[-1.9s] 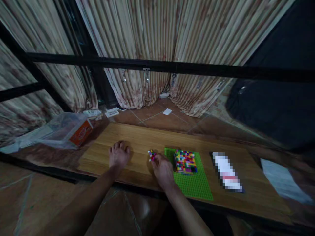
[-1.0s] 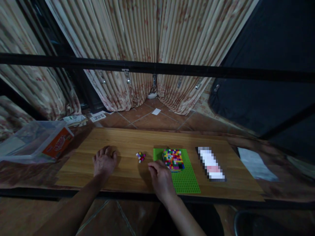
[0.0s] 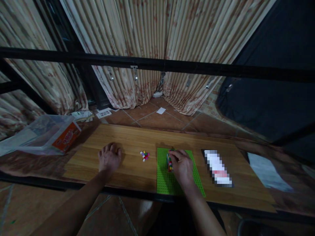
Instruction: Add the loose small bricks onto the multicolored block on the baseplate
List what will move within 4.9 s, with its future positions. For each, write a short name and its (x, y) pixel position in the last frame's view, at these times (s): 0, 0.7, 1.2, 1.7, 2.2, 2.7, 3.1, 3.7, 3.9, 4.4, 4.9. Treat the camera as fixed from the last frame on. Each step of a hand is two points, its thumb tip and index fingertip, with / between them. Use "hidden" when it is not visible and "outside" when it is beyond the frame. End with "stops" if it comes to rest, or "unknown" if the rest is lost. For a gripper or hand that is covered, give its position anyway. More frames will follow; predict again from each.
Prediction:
small pink brick: (149, 154) (149, 154) (149, 154) (149, 154) (149, 155) (156, 159) (177, 160) (172, 153) (173, 153) (173, 151) hidden
right hand: (171, 153)/(167, 153) (172, 155)/(167, 155) (173, 155)/(167, 155) (155, 159)/(148, 155) (150, 155)/(146, 157) (157, 161)/(153, 159) (179, 161)/(175, 159) (174, 153)/(171, 153) (175, 153)/(172, 153) (174, 152)/(173, 151) (173, 152)/(172, 149)

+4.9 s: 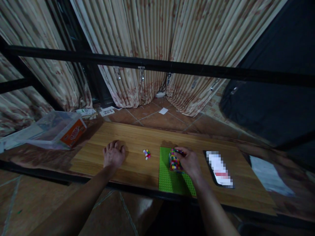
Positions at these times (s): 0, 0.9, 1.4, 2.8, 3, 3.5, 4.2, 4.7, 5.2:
small pale pink brick: (147, 158) (148, 161) (149, 163) (179, 152) hidden hidden hidden hidden hidden
small magenta brick: (149, 156) (149, 156) (149, 156) (149, 156) (149, 156) (149, 156) (149, 156) (149, 156) (157, 163)
right hand: (175, 151)/(174, 149) (146, 159)/(143, 158) (152, 165)/(146, 161) (181, 152)/(179, 151) (179, 149)/(179, 147) (177, 150)/(175, 148) (150, 155)/(149, 156) (151, 157)/(149, 158) (155, 164)/(152, 163)

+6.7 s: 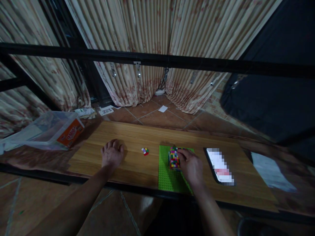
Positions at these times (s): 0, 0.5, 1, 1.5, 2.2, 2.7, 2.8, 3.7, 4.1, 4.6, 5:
small red brick: (147, 153) (147, 153) (147, 153) (147, 153) (147, 154) (152, 160) (155, 163) (179, 152) (180, 152) (180, 150) hidden
right hand: (180, 153)/(176, 152) (181, 152)/(178, 150) (181, 151)/(179, 150) (182, 152)/(181, 150) (150, 156)/(145, 155) (154, 161)/(149, 162) (158, 164)/(154, 164) (181, 153)/(179, 152) (183, 152)/(180, 152) (183, 151)/(181, 151) (184, 151)/(184, 148)

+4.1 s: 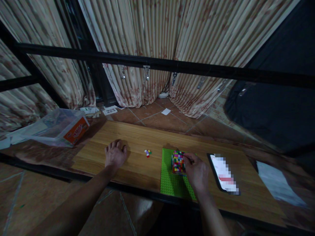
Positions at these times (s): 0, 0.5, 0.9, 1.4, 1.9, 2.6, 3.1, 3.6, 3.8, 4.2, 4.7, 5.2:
small red brick: (148, 156) (148, 156) (148, 156) (148, 156) (149, 157) (182, 156) (185, 157) (186, 155) (186, 155) hidden hidden hidden
right hand: (186, 156)/(183, 156) (186, 155)/(184, 155) (187, 155)/(187, 152) (153, 159)/(152, 159) (149, 157)/(149, 157) (185, 159)/(181, 156) (186, 157)/(184, 157) (188, 157)/(185, 156) (188, 156)/(185, 156) (188, 156)/(185, 154) (172, 155)/(168, 152) (152, 154)/(149, 154)

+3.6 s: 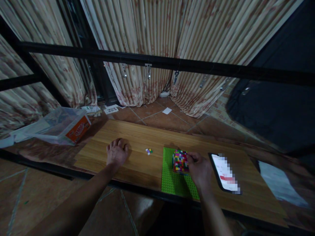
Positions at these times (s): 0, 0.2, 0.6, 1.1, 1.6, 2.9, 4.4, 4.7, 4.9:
small green brick: (152, 151) (152, 151) (152, 151) (152, 151) (152, 152) (188, 157) hidden hidden hidden
right hand: (190, 156)/(186, 156) (189, 155)/(186, 155) (189, 155)/(187, 153) (173, 154)/(169, 151) (153, 152)/(151, 152) (190, 156)/(187, 156) (157, 157)/(155, 157) (149, 153)/(151, 154) (151, 153)/(149, 156)

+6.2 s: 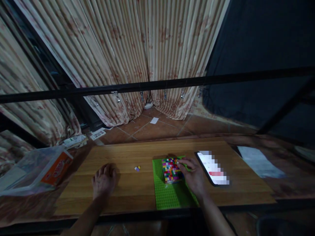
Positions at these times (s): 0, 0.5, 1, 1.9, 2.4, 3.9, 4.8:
small yellow brick: (139, 167) (139, 167) (139, 167) (139, 167) (141, 168) (182, 170) (177, 162)
right hand: (179, 163)/(177, 162) (175, 163)/(175, 161) (176, 163)/(176, 155) (145, 171)/(138, 168) (143, 169)/(140, 172) (183, 170)/(181, 168) (179, 162)/(177, 162)

